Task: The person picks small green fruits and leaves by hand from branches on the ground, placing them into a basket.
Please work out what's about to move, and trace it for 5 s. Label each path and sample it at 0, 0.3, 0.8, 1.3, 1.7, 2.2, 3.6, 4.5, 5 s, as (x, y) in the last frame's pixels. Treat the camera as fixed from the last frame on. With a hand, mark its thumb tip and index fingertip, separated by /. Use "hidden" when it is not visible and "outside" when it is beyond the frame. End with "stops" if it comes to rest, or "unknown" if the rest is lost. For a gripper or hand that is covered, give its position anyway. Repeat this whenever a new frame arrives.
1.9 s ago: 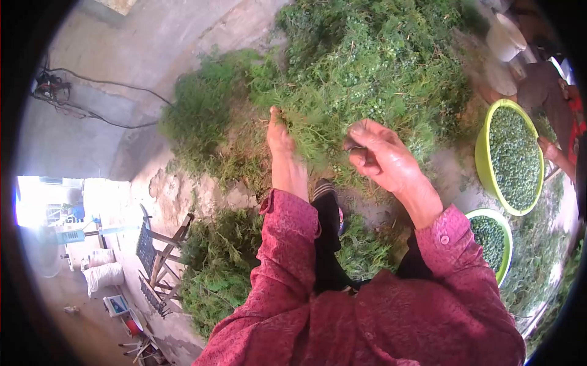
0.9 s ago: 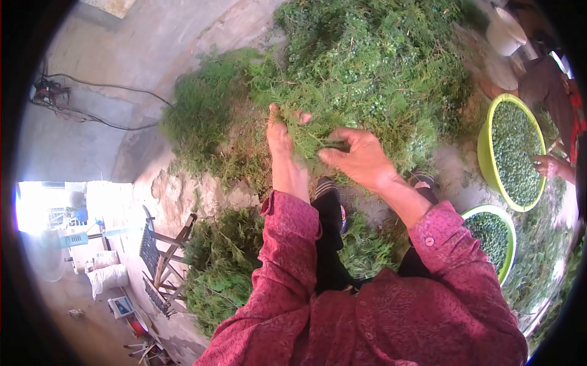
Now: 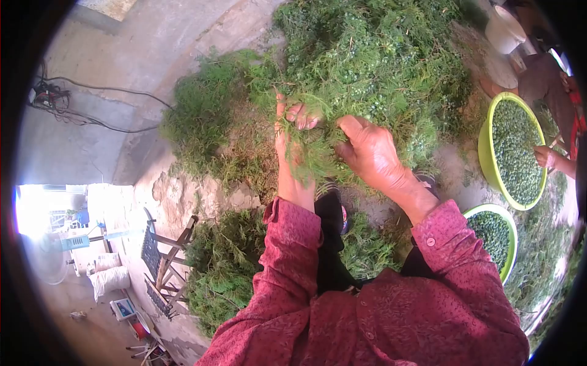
leafy cypress branch: (314, 142) (316, 143) (309, 142) (311, 141) (317, 140) (351, 140) (336, 117) stops
left hand: (280, 108)/(281, 91) (279, 104)/(285, 97) (264, 109)/(268, 124) (267, 104)/(278, 111) (274, 96)/(302, 87) (343, 120)/(348, 112) (307, 97)/(318, 94) (302, 98)/(310, 93) (301, 97)/(305, 92)
right hand: (337, 144)/(346, 130) (340, 147)/(345, 132) (353, 120)/(354, 123) (339, 144)/(339, 128) (351, 142)/(364, 146) (365, 138)/(386, 144) (357, 103)/(364, 96) (401, 112)/(390, 117) (406, 106)/(382, 117)

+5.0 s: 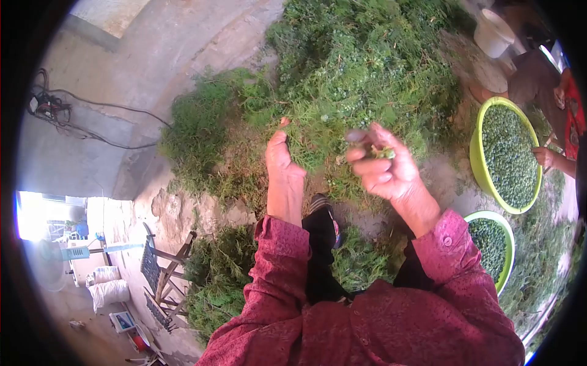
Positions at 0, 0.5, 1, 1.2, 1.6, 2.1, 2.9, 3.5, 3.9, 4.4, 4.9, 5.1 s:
leafy cypress branch: (316, 137) (319, 139) (315, 139) (304, 140) (311, 139) (313, 147) (316, 151) (283, 150) (315, 156) (293, 153) (290, 160) (292, 158)
handful of small green fruits: (382, 152) (376, 151) (370, 150) (368, 150) (351, 141) (348, 143) hidden hidden hidden hidden hidden hidden
left hand: (284, 120)/(289, 115) (301, 120)/(308, 117) (298, 120)/(302, 117) (280, 121)/(287, 118) (279, 129)/(287, 120) (285, 136)/(287, 124) (291, 121)/(299, 120) (244, 142)/(257, 147) (269, 142)/(284, 130) (256, 133)/(267, 128) (267, 139)/(268, 130) (270, 133)/(272, 125)
right hand: (379, 124)/(356, 137) (340, 135)/(346, 127) (336, 141)/(345, 140) (355, 136)/(357, 136) (353, 119)/(347, 126) (330, 153)/(328, 135) (330, 164)/(332, 167) (493, 257)/(504, 249) (324, 173)/(318, 140) (311, 151)/(308, 156) (286, 158)/(283, 141) (291, 163)/(282, 147)

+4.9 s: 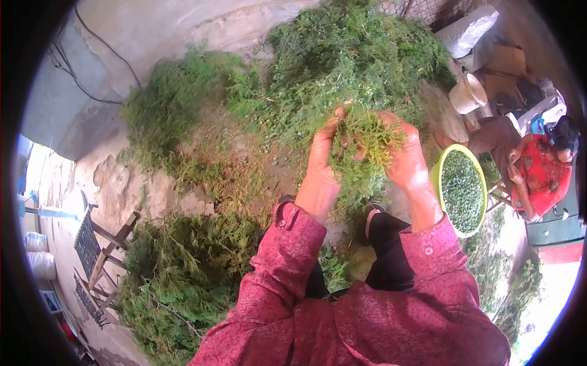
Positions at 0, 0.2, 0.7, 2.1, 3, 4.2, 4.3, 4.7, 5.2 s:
leafy cypress branch: (361, 142) (361, 141) (337, 126) (366, 137) (366, 148) (370, 147) (372, 144) (367, 147) (357, 145)
left hand: (338, 118)/(343, 111) (340, 115)/(343, 109) (309, 109)/(319, 106) (350, 107)/(362, 111) (375, 135)/(364, 124) (355, 122)/(352, 117) (360, 122)/(358, 123) (343, 115)/(357, 120) (339, 114)/(352, 119)
right hand: (366, 138)/(366, 124) (365, 144)/(364, 128) (366, 144)/(363, 147) (386, 178)/(404, 139) (386, 146)/(384, 150) (410, 140)/(407, 145) (413, 137)/(409, 141) (400, 142)/(395, 145) (387, 150)/(381, 140)

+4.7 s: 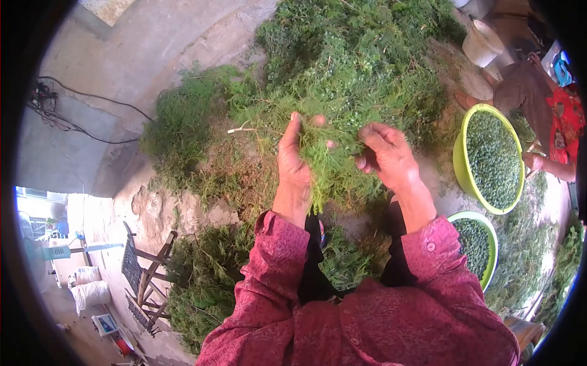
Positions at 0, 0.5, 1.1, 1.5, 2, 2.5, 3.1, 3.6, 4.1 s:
leafy cypress branch: (328, 146) (318, 146) (325, 149) (323, 149) (320, 149) (313, 152) (319, 140) (197, 262) hidden
left hand: (290, 118)/(309, 119) (287, 118)/(306, 117) (298, 120)/(317, 120) (297, 117)/(316, 120) (295, 119)/(310, 120) (282, 118)/(298, 114) (291, 111)/(299, 110) (180, 264)/(183, 266) (205, 258)/(201, 261)
right hand: (365, 131)/(361, 136) (351, 145)/(348, 132) (342, 139)/(342, 131) (340, 143)/(341, 145) (342, 152)/(343, 155) (354, 157)/(348, 156) (334, 176)/(340, 178) (477, 221)/(478, 224) (405, 182)/(411, 179)

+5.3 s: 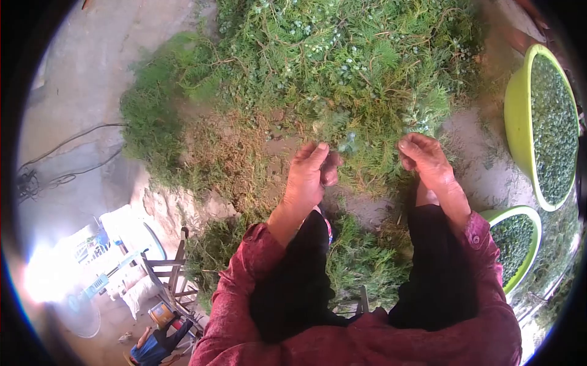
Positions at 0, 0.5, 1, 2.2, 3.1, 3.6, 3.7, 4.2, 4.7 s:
small cypress sprig with green fruits: (341, 139) (356, 148) (360, 156) (362, 162) (357, 154) (365, 162) (356, 165) hidden hidden
left hand: (324, 143)/(324, 152) (342, 152)/(341, 161) (351, 165)/(344, 173) (344, 166)/(339, 174) (336, 154)/(332, 163) (356, 165)/(352, 174) (349, 176)/(349, 181) (254, 230)/(247, 221) (270, 142)/(265, 129)
right hand: (403, 143)/(403, 150) (374, 157)/(370, 147) (385, 153)/(389, 147) (413, 137)/(411, 136) (390, 160)/(383, 156) (373, 174)/(371, 178) (376, 184)/(376, 184) (375, 183)/(374, 186) (371, 179)/(369, 180)

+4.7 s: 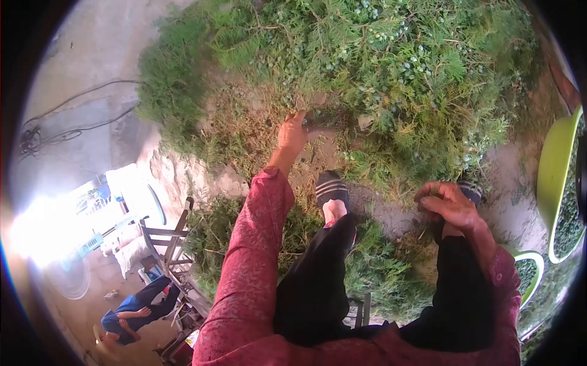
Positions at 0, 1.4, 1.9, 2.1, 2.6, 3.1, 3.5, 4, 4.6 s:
left hand: (306, 127)/(304, 111) (385, 188)/(394, 170) (373, 190)/(370, 188) (348, 202)/(347, 201) (298, 163)/(295, 160) (288, 153)/(287, 150) (308, 165)/(308, 159) (377, 173)/(376, 179) (328, 176)/(327, 172)
right hand: (423, 201)/(418, 200) (394, 198)/(380, 188) (393, 201)/(383, 200) (397, 206)/(389, 206) (393, 201)/(390, 202) (397, 197)/(395, 197) (402, 198)/(399, 198) (382, 195)/(389, 196) (401, 193)/(395, 196)

